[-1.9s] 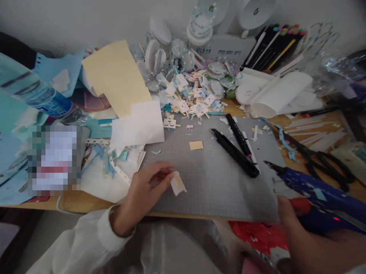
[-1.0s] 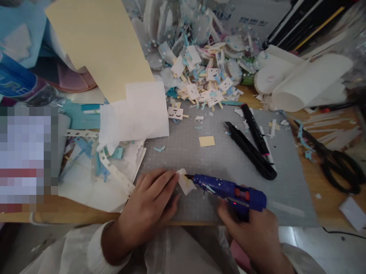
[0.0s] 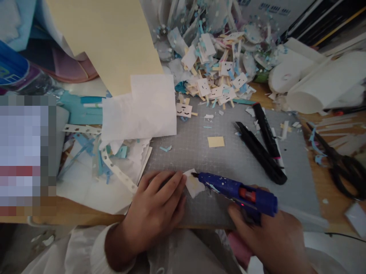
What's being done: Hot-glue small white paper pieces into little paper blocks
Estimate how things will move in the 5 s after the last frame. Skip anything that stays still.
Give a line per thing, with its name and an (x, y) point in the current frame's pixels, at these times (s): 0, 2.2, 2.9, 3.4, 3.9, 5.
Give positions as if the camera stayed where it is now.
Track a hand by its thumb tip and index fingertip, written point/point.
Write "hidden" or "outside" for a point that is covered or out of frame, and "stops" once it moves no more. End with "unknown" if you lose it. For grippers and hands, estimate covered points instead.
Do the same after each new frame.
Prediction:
blue hot glue gun: (241, 196) outside stops
small folded white paper block: (193, 183) (226, 240) (223, 256) (223, 253) (211, 221) (217, 218)
left hand: (183, 193)/(189, 179) (224, 224)/(215, 214) (221, 231)/(228, 234) (220, 239)/(232, 241) (208, 208)/(210, 206) (197, 215)/(211, 216)
right hand: (237, 199)/(235, 196) outside/(358, 264) (226, 229)/(218, 244) (220, 223)/(222, 248) (219, 218)/(219, 240) (230, 216)/(234, 225)

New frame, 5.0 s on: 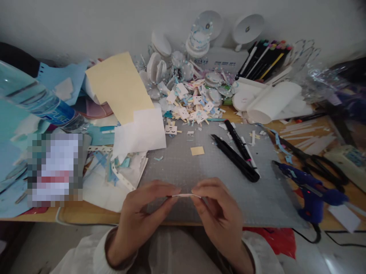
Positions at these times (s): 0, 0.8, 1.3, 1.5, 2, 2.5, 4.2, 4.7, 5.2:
blue hot glue gun: (310, 188) (310, 188) (308, 187) (285, 188) (225, 191) (214, 183) (288, 191) (297, 190) (307, 189)
small folded white paper block: (186, 196) (182, 188) (182, 184) (181, 184) (181, 182) (180, 182) (180, 182) (175, 174) (174, 177)
left hand: (175, 197)/(181, 194) (175, 188)/(180, 185) (176, 188)/(180, 182) (177, 188)/(181, 181) (175, 189)/(180, 182) (175, 188)/(180, 182) (175, 188)/(179, 184) (168, 178)/(172, 177) (168, 177)/(170, 181)

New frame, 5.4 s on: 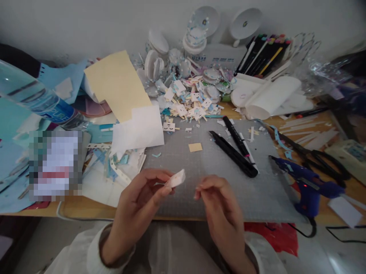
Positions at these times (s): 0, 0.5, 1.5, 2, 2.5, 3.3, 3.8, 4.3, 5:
small folded white paper block: (177, 179) (187, 197) (180, 196) (177, 191) (178, 193) (160, 185) (139, 157) (172, 193) (173, 190)
left hand: (168, 186)/(170, 181) (175, 204)/(182, 193) (167, 221)/(179, 203) (172, 205)/(175, 195) (172, 205)/(174, 188) (163, 178)/(163, 185) (135, 161)/(135, 158) (165, 199)/(167, 187) (162, 202)/(171, 195)
right hand: (205, 189)/(200, 189) (194, 186)/(187, 208) (184, 193)/(186, 205) (184, 192)/(186, 207) (180, 197)/(188, 210) (229, 198)/(222, 218) unknown

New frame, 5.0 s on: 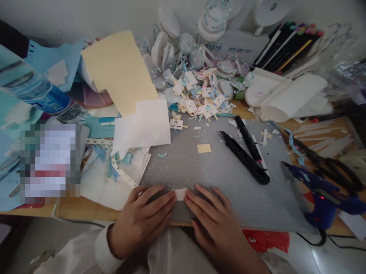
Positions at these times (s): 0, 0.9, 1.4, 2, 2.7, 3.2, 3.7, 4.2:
small folded white paper block: (181, 195) (195, 222) (197, 231) (189, 218) (184, 186) (191, 156) stops
left hand: (169, 208)/(179, 200) (181, 223)/(188, 217) (179, 225)/(190, 221) (178, 213)/(178, 220) (179, 182)/(179, 188) outside/(258, 259) outside (38, 193)/(36, 164)
right hand: (199, 219)/(183, 200) (206, 225)/(205, 218) (205, 226)/(203, 236) (204, 212)/(201, 222) (234, 208)/(242, 230) unknown

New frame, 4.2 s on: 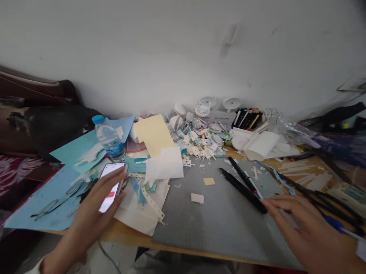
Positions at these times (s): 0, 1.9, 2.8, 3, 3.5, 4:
white paper sheet with notched corner: (165, 164) hidden (220, 242) (213, 237) stops
small yellow paper rectangle: (209, 181) (212, 194) (213, 204) (211, 205) (196, 204) (198, 204)
right hand: (265, 205)/(267, 207) (217, 194)/(216, 199) (220, 204)/(220, 209) (216, 204)/(214, 207) (202, 203)/(201, 204) (203, 202)/(202, 205)

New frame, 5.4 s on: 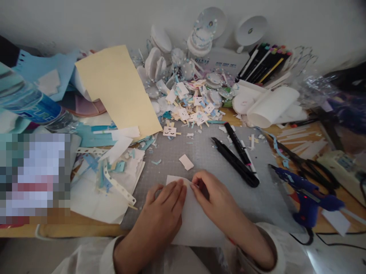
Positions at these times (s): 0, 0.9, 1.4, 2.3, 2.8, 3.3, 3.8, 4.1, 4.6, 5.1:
white paper sheet with notched corner: (196, 219) (198, 219) (196, 219) (190, 219) (196, 220) (191, 223) (184, 228) (187, 227) (183, 224) (186, 228)
left hand: (182, 205)/(188, 189) (180, 204)/(189, 181) (179, 205)/(191, 183) (180, 209)/(189, 186) (177, 221)/(191, 206) (167, 225)/(183, 218) (173, 226)/(187, 214) (178, 228)/(185, 219) (174, 201)/(169, 180) (174, 203)/(178, 185)
right hand: (195, 184)/(193, 186) (194, 181)/(194, 186) (194, 184)/(193, 186) (198, 221)/(194, 223) (280, 229)/(278, 223) (199, 200)/(198, 199) (194, 216)/(185, 214) (184, 187)/(179, 184) (184, 185)/(185, 186) (183, 190)/(184, 191)

